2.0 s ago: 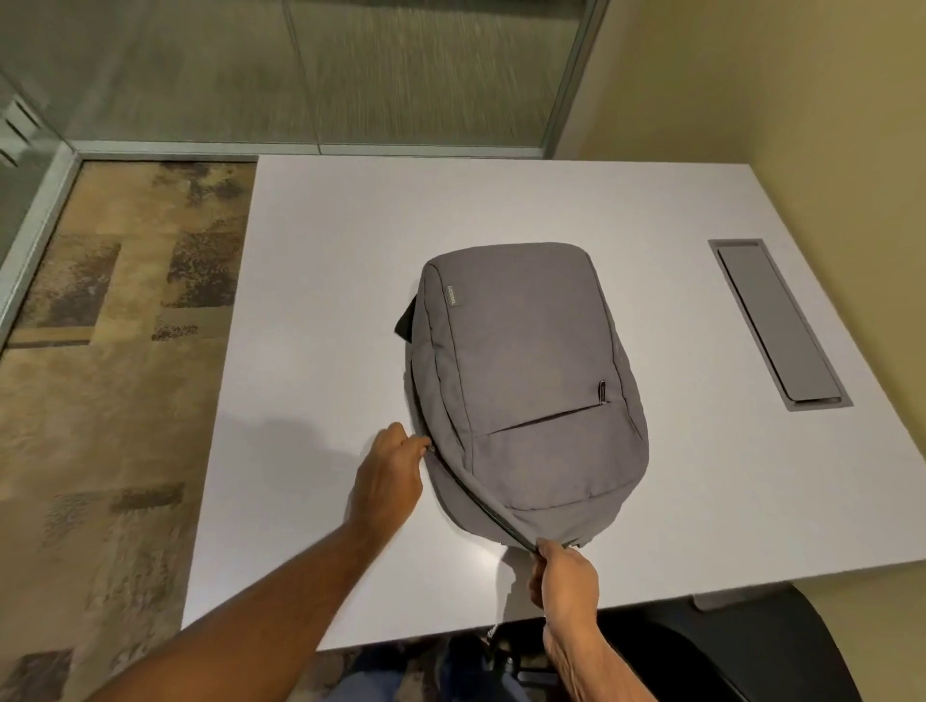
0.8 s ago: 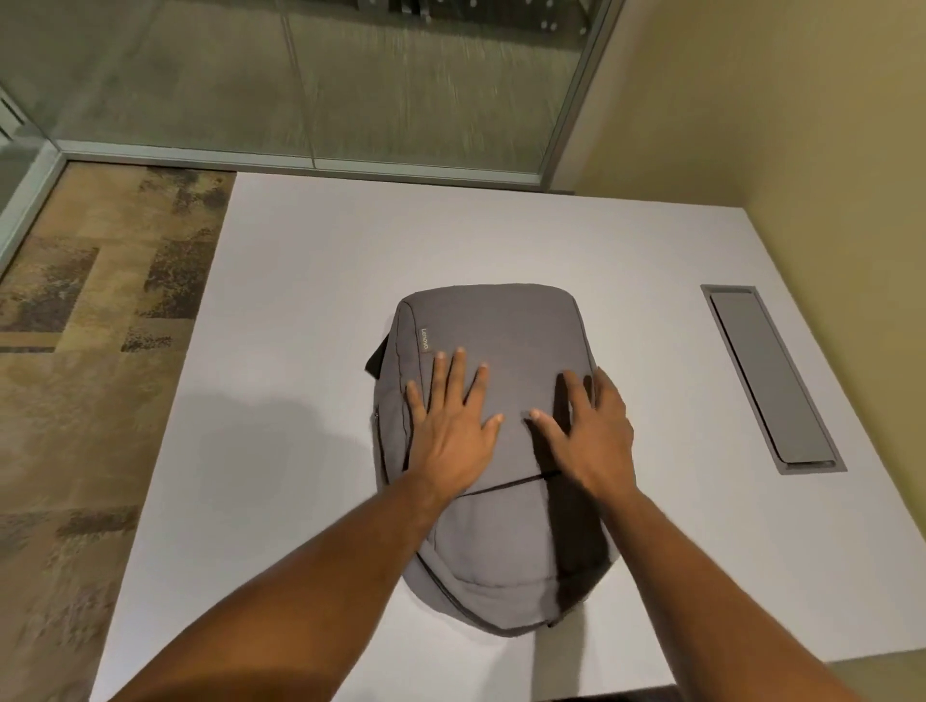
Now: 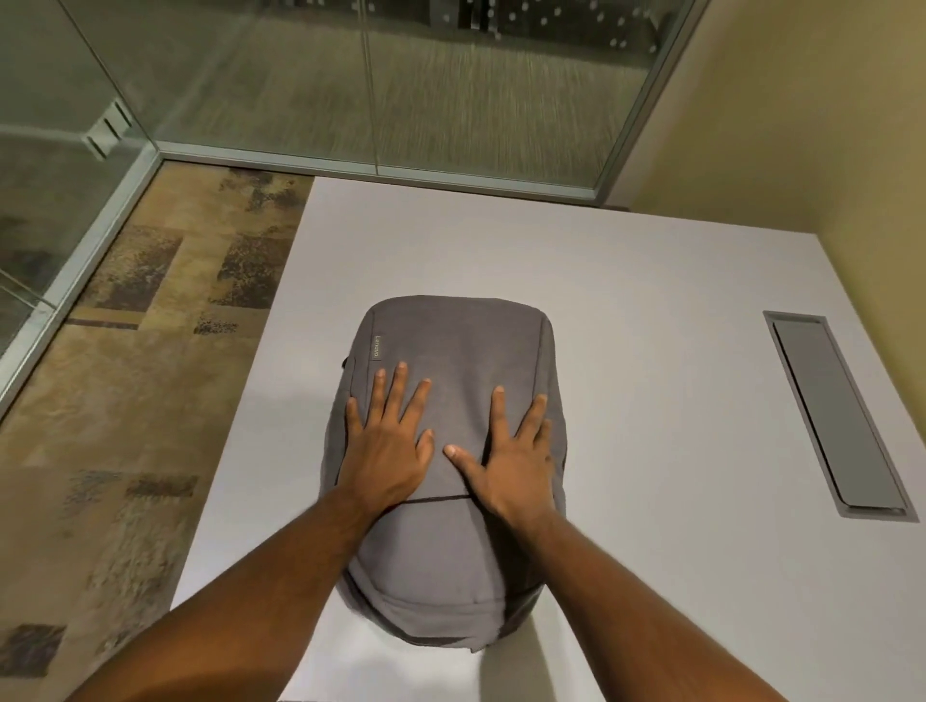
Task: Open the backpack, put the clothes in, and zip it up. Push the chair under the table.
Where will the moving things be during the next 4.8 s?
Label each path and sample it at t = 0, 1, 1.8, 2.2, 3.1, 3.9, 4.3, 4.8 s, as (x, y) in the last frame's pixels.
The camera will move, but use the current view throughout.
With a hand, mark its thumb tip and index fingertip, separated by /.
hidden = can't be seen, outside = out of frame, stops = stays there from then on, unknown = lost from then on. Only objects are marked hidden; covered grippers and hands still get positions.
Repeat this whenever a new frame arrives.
gray backpack: (446, 456) (448, 483) stops
left hand: (425, 433)/(420, 381) (423, 455)/(403, 406) (458, 448)/(455, 394) (537, 487)/(546, 423) outside outside outside outside
right hand: (447, 442)/(502, 387) (434, 451)/(461, 407) (472, 448)/(511, 405) (551, 495)/(620, 463) outside outside outside outside

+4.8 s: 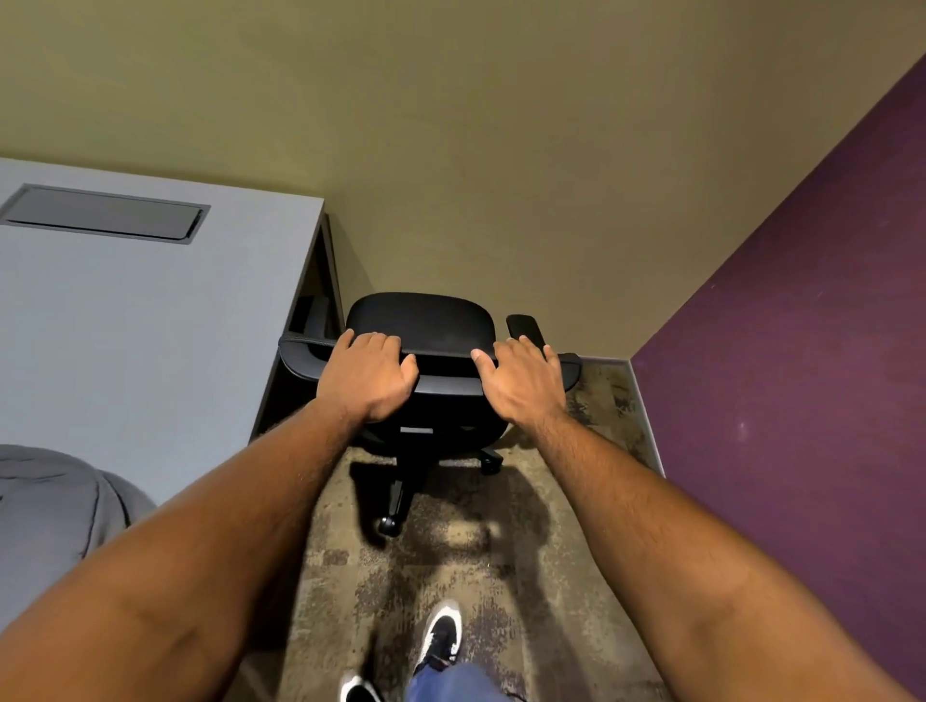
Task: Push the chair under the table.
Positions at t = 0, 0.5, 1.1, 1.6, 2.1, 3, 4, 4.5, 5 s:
black office chair: (425, 384) (429, 386) (450, 381) (465, 384) (479, 401) (493, 471) (426, 523) (377, 534) (331, 541)
left hand: (408, 355)/(393, 356) (401, 352)/(393, 357) (445, 370)/(431, 352) (480, 375)/(460, 359) (522, 404)/(488, 377) (624, 524)/(579, 517) (556, 544)/(490, 557) (466, 546)/(392, 561) (362, 566)/(315, 583)
right hand: (480, 349)/(500, 348) (477, 349)/(489, 359) (532, 355)/(525, 372) (564, 350)/(565, 363) (584, 375)/(561, 362) (659, 474)/(604, 425) (601, 493)/(507, 453) (504, 491)/(412, 447) (418, 504)/(326, 457)

